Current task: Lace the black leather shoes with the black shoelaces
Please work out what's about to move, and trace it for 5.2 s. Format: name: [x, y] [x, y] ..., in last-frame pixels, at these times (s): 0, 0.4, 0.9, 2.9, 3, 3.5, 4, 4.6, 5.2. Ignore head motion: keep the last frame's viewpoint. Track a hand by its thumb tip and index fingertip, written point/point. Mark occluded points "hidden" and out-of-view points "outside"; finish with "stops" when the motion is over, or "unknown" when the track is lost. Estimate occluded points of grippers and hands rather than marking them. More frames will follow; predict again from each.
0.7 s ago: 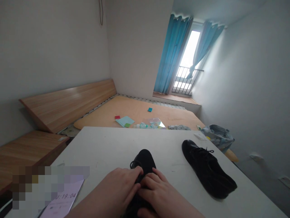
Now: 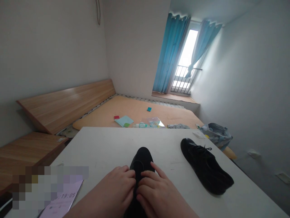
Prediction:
black leather shoe: [140, 180] [141, 183] [139, 179] [100, 132] stops
black leather shoe: [207, 167] [207, 167] [207, 167] [151, 182] [151, 182] [147, 184] [146, 187] stops
black shoelace: [203, 150] [203, 150] [203, 150] [155, 172] [155, 172] hidden hidden [153, 179] [153, 182]
left hand: [133, 188]/[135, 197] [121, 191]/[135, 192] [120, 178]/[125, 180] [144, 193]/[145, 196] [145, 193]/[144, 202] [145, 193]/[140, 203] [145, 173]/[143, 188] [142, 190]/[147, 188] [141, 192]/[145, 200]
right hand: [137, 196]/[138, 199] [148, 191]/[145, 192] [183, 185]/[179, 186] unknown

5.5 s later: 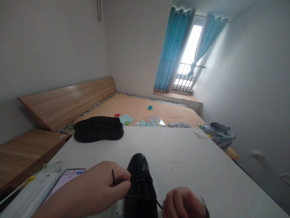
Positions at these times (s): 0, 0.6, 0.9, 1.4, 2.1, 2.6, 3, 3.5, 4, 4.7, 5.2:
black shoelace: [143, 185] [145, 179] [144, 166] [151, 176] [144, 176] [146, 173] [137, 171] [151, 174] [150, 185] [140, 171] [160, 171]
left hand: [129, 182]/[118, 197] [143, 183]/[141, 188] [137, 151]/[129, 168] [138, 161]/[130, 175] [134, 169]/[135, 172] [146, 174]/[140, 186] [132, 151]/[123, 169] [134, 157]/[125, 173] [145, 195]/[140, 208] [135, 169]/[138, 175] [133, 164]/[130, 169]
right hand: [184, 191]/[179, 215] [150, 186]/[146, 184] [145, 177]/[151, 182] [161, 167]/[159, 182] [150, 177]/[144, 177] [150, 175]/[147, 177] [143, 170]/[146, 180] [168, 168]/[168, 185] [153, 180]/[152, 190] [144, 167]/[144, 175] [197, 154]/[191, 164]

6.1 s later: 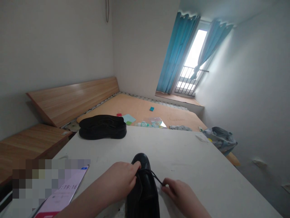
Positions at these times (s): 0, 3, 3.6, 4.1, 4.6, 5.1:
black shoelace: [155, 176] hidden [176, 181] stops
black insole: hidden [179, 192] [145, 175] [147, 181] [148, 184] [147, 185]
left hand: [134, 176]/[138, 175] [140, 205]/[154, 188] [136, 197]/[139, 199] [137, 190]/[135, 190] [137, 194]/[140, 194] [136, 197]/[140, 197]
right hand: [164, 185]/[164, 186] [199, 172]/[194, 171] [156, 206]/[152, 203] [168, 210]/[153, 206] outside/[146, 213] [170, 216]/[167, 180]

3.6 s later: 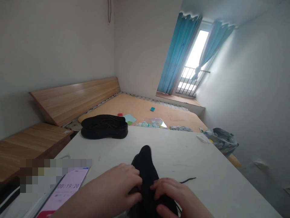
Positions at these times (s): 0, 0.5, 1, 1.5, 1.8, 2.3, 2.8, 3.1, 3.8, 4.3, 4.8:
black leather shoe: [144, 189] [144, 190] [145, 192] [146, 193] [146, 192] [146, 195] [145, 191] [145, 191] [147, 193] stops
black shoelace: [185, 181] [185, 181] [185, 181] [185, 181] [174, 196] [242, 185] [143, 169] [140, 173] [138, 173] [138, 173] [144, 173]
black insole: [147, 176] [149, 181] [150, 184] stops
left hand: [139, 197]/[142, 200] [139, 190]/[137, 190] [139, 194]/[142, 194] [139, 197]/[142, 197] [139, 198]/[142, 198] [136, 197]/[141, 198] [136, 194]/[138, 199] [133, 193]/[140, 196] [123, 165]/[133, 162] [128, 173]/[127, 179] [149, 169]/[146, 175]
right hand: [159, 206]/[155, 203] [170, 211]/[155, 207] outside/[148, 214] [172, 217]/[168, 181] [170, 200]/[167, 196] [244, 167]/[237, 176] [151, 183]/[146, 165] [146, 211]/[143, 214] [175, 196]/[169, 200] stops

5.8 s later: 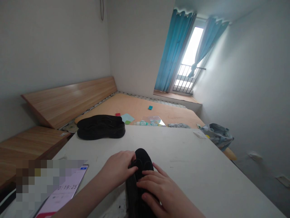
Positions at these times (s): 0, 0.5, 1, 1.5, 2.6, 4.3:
black leather shoe: [101, 128] [101, 128] [101, 128] [101, 128] [119, 124] [156, 179]
black leather shoe: [142, 189] [141, 188] [145, 185] [110, 148] [96, 139] [98, 138]
black insole: [145, 178] [143, 176] [146, 181] [116, 139] [94, 131] [97, 129]
black insole: hidden hidden hidden hidden [121, 120] [157, 169]
left hand: [134, 167]/[134, 165] [128, 184]/[139, 187] [127, 183]/[131, 186] [105, 150]/[106, 151] [97, 143]/[97, 146] [157, 178]/[154, 179]
right hand: [144, 194]/[136, 189] [143, 191]/[140, 202] [166, 183]/[162, 188] [165, 168]/[161, 174] [128, 137]/[131, 132] [168, 201]/[166, 169]

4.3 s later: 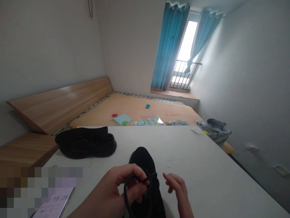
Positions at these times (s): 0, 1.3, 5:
black leather shoe: [146, 188] [144, 192] [138, 208]
black shoelace: [138, 189] [166, 188] [169, 196]
black insole: [147, 176] [146, 184] [149, 185]
left hand: [146, 187]/[144, 187] [131, 203]/[148, 173] [120, 210]/[147, 181]
right hand: [159, 211]/[159, 173] [170, 183]/[168, 176] [139, 209]/[134, 193]

